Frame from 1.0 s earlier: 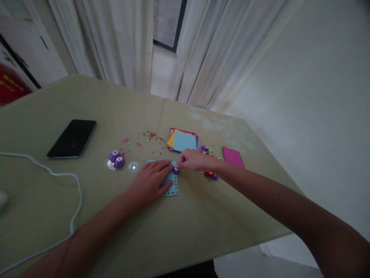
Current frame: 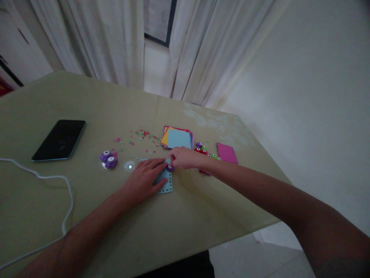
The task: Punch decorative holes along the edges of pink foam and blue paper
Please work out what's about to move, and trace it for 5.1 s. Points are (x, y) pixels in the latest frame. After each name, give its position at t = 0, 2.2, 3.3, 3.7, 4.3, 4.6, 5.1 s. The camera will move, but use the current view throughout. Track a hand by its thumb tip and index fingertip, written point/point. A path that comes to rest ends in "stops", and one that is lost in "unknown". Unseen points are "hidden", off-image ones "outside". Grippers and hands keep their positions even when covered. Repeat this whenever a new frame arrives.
light blue paper with punched edges: (158, 175) (158, 175) (165, 171) (166, 153) stops
purple craft punch: (170, 166) (195, 155) stops
purple craft punch: (111, 162) (140, 151) (182, 154) stops
left hand: (164, 178)/(168, 165) (162, 177)/(163, 166) (162, 163)/(154, 162) (159, 159)/(154, 159) (154, 156)/(149, 163) (155, 156)/(150, 163) (152, 155)/(148, 163)
right hand: (173, 166)/(172, 166) (136, 156)/(135, 151) (176, 162)/(175, 167) (180, 155)/(180, 158) stops

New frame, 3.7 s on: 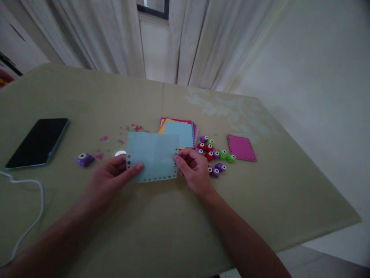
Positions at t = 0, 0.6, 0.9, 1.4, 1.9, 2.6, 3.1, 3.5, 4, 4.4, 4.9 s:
light blue paper with punched edges: (153, 157) (152, 156) (153, 157) (153, 157) (149, 151) (140, 160) (142, 157) stops
left hand: (145, 164)/(144, 161) (139, 160)/(136, 167) (139, 160)/(138, 167) (135, 159)/(135, 167) (133, 155)/(131, 157) (128, 156)/(126, 162) (130, 154)/(129, 159) stops
right hand: (174, 157)/(175, 160) (174, 158)/(176, 160) (174, 157)/(176, 160) (175, 157)/(176, 160) (180, 151)/(178, 153) (170, 170)/(162, 157) (172, 162)/(175, 143) (169, 162)/(174, 143) (170, 160)/(176, 143) (170, 160)/(175, 143) (168, 163)/(173, 146)

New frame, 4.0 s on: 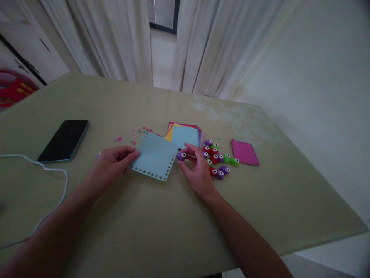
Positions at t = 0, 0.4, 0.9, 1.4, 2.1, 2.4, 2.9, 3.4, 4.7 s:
light blue paper with punched edges: (154, 156) (155, 156) (155, 157) (154, 161) (156, 167) stops
purple craft punch: (182, 156) (181, 155) (179, 158) (177, 159) (175, 163) stops
left hand: (144, 154)/(141, 158) (144, 154)/(141, 158) (144, 154)/(142, 159) (141, 156)/(140, 162) (161, 177)/(164, 161) (160, 177)/(163, 161) (160, 177)/(164, 161) (161, 177)/(164, 160) (163, 179)/(168, 164)
right hand: (179, 161)/(184, 145) (179, 161)/(184, 145) (177, 163)/(181, 147) (176, 165)/(177, 152) (175, 168)/(173, 160) (174, 168)/(173, 160) (174, 168)/(173, 161) (174, 167)/(173, 159) (171, 161)/(180, 161)

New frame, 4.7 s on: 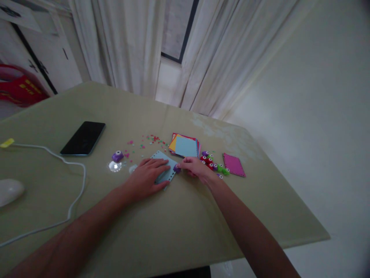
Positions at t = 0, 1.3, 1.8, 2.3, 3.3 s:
purple craft punch: (177, 168) (180, 168) (196, 168) stops
purple craft punch: (118, 156) (118, 156) (118, 156) (143, 147) (181, 169)
right hand: (175, 165)/(181, 167) (182, 168)/(182, 166) (147, 160)/(146, 153) (140, 153)/(140, 144) (180, 172)/(179, 166)

